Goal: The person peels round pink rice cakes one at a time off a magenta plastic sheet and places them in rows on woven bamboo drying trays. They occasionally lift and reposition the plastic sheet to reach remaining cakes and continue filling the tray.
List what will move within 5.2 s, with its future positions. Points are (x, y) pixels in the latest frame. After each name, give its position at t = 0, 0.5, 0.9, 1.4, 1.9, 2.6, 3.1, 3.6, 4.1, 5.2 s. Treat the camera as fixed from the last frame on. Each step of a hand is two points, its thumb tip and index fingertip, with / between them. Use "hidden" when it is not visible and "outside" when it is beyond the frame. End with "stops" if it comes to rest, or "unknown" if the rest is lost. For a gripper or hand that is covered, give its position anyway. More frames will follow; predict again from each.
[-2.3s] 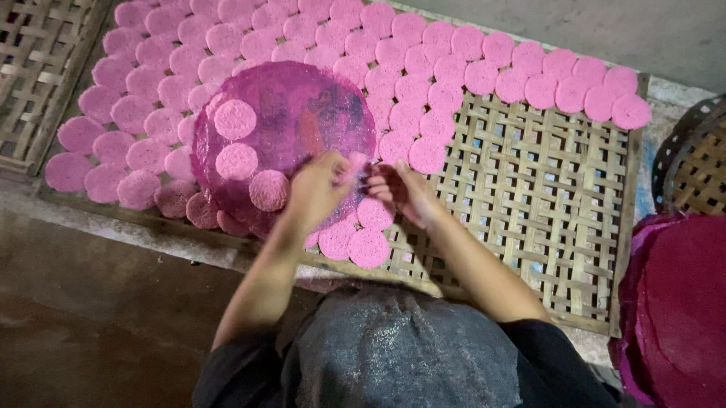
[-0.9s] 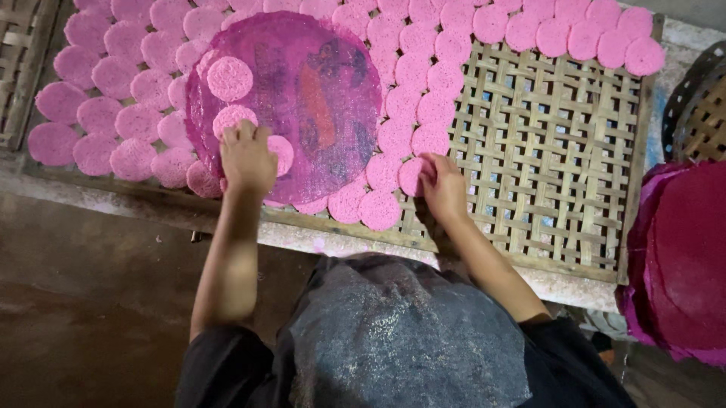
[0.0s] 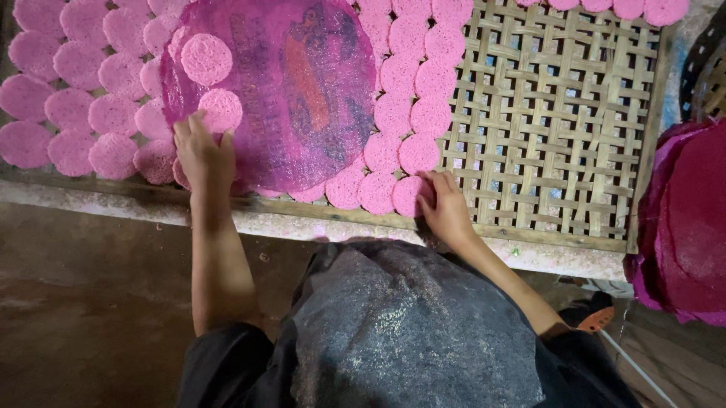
round magenta plastic sheet: (270, 91) (270, 91) (270, 91) (270, 91) (247, 88) (391, 70) (593, 152) outside stops
round pink rice cake: (413, 196) (410, 213) stops
round pink rice cake: (220, 110) (312, 124) (504, 14) outside (493, 9) stops
round pink rice cake: (206, 59) (206, 59) (206, 59) (197, 16) (497, 42) (494, 49) stops
round pink rice cake: hidden hidden hidden hidden hidden hidden (319, 60) (406, 89) (477, 95) (483, 97)
round pink rice cake: hidden hidden hidden hidden hidden hidden (310, 114) (310, 114) (315, 115) (468, 132)
left hand: (227, 134)/(197, 108) (322, 144)/(313, 115) (199, 86)/(147, 64) (213, 28)/(200, 6) (371, 140)/(353, 88) (456, 157)/(467, 134) (306, 58)/(297, 28) (402, 100)/(401, 83) (311, 113)/(298, 83) (262, 24)/outside
right hand: (419, 197)/(421, 172) (361, 148)/(348, 137) (507, 1)/outside outside (501, 28)/(497, 15) (464, 88)/(459, 74) unknown

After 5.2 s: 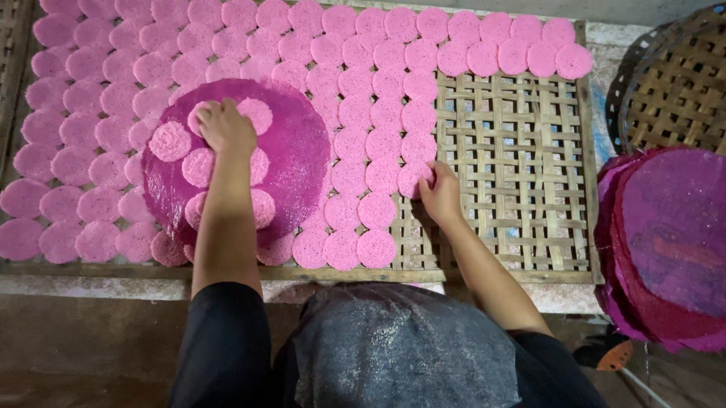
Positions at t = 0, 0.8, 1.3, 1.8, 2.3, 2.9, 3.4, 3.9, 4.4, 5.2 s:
round pink rice cake: (253, 116) (404, 217) (406, 223) stops
round pink rice cake: (260, 209) (259, 209) (336, 219) (407, 255) (403, 261) stops
round pink rice cake: (198, 211) (198, 211) (198, 211) (211, 212) (334, 206) (442, 93) stops
round pink rice cake: (255, 165) (255, 165) (255, 165) (255, 165) (255, 165) (239, 174) (326, 156) (444, 124) stops
round pink rice cake: (204, 118) (204, 118) (204, 118) (204, 118) (204, 118) (204, 118) (204, 118) (206, 123) (299, 131) (445, 150)
left hand: (245, 116)/(220, 94) (259, 210)/(245, 190) (338, 236)/(333, 217) (219, 215)/(193, 199) (327, 204)/(332, 196) (223, 171)/(215, 157) (325, 166)/(321, 153) (207, 126)/(175, 104) (304, 144)/(302, 132) (213, 172)/(196, 163)
right hand: (420, 178)/(428, 164) (415, 213)/(411, 201) (404, 219)/(398, 213) (414, 256)/(415, 237) (375, 217)/(363, 215) (444, 88)/(446, 71) (376, 136)/(365, 142) (450, 116)/(450, 104) (389, 143)/(379, 141) (433, 154)/(439, 135)

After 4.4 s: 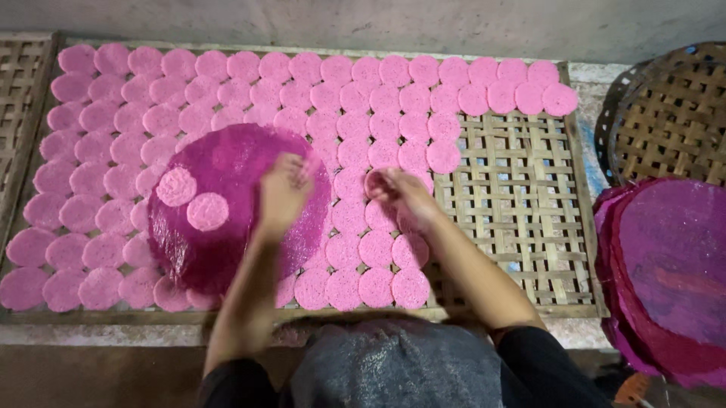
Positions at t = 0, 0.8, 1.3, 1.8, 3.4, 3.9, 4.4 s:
round magenta plastic sheet: (239, 209) (239, 209) (239, 209) (239, 209) (376, 257) outside (684, 272)
round pink rice cake: (306, 168) (444, 179) (443, 187) stops
round pink rice cake: (208, 212) (214, 205) (440, 213) (442, 216) hidden (441, 218) (441, 218)
round pink rice cake: (176, 187) (176, 187) (176, 187) (178, 188) hidden (440, 250) (440, 250)
left hand: (310, 179)/(308, 168) (224, 208)/(208, 199) (248, 206)/(224, 192) (167, 196)/(156, 193) (448, 292)/(445, 288) (303, 216)/(306, 205) (274, 205)/(261, 191)
right hand: (390, 175)/(380, 173) (433, 184)/(437, 166) (446, 209)/(442, 194) (456, 213)/(457, 195) (451, 244)/(445, 229) outside unknown

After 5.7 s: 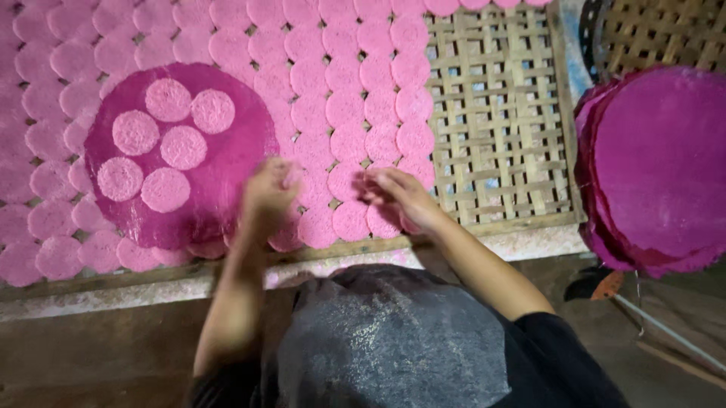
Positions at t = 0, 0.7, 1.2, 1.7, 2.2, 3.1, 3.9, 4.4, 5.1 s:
round pink rice cake: (290, 178) (442, 25) stops
round pink rice cake: (212, 111) (211, 107) (362, 103) (473, 23) stops
round pink rice cake: (168, 100) (168, 100) (168, 100) (165, 95) (277, 68) (503, 11) (505, 15) stops
round pink rice cake: (183, 147) (183, 147) (183, 147) (183, 147) (183, 147) (184, 140) (511, 23) (536, 14) (540, 14)
round pink rice cake: (135, 133) (135, 133) (135, 133) (135, 133) (135, 133) (135, 133) (131, 128) (135, 126) (442, 65)
left hand: (297, 186)/(290, 167) (208, 103)/(186, 83) (352, 115)/(343, 93) (170, 94)/(127, 83) (291, 81)/(278, 65) (177, 134)/(158, 112) (157, 124)/(109, 122) (128, 116)/(118, 110) (313, 119)/(300, 90)
right hand: (383, 181)/(373, 175) (442, 18)/outside (381, 66)/(362, 74) (481, 9)/outside (395, 53)/(381, 62) (517, 10)/outside (508, 20)/(508, 11) (542, 7)/outside (448, 68)/(442, 55)

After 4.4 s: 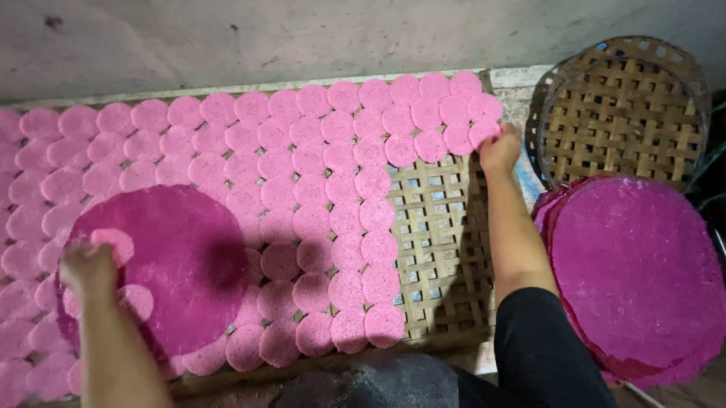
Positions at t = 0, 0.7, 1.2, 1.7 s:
round pink rice cake: (111, 246) (406, 177) stops
round pink rice cake: (135, 303) (135, 303) (132, 302) (334, 245)
left hand: (106, 238)/(98, 233) (283, 233)/(270, 208) (138, 292)/(123, 280) (290, 282)/(284, 265)
right hand: (490, 128)/(500, 117) (411, 179)/(406, 168) (411, 173)/(415, 162) (350, 234)/(344, 225)

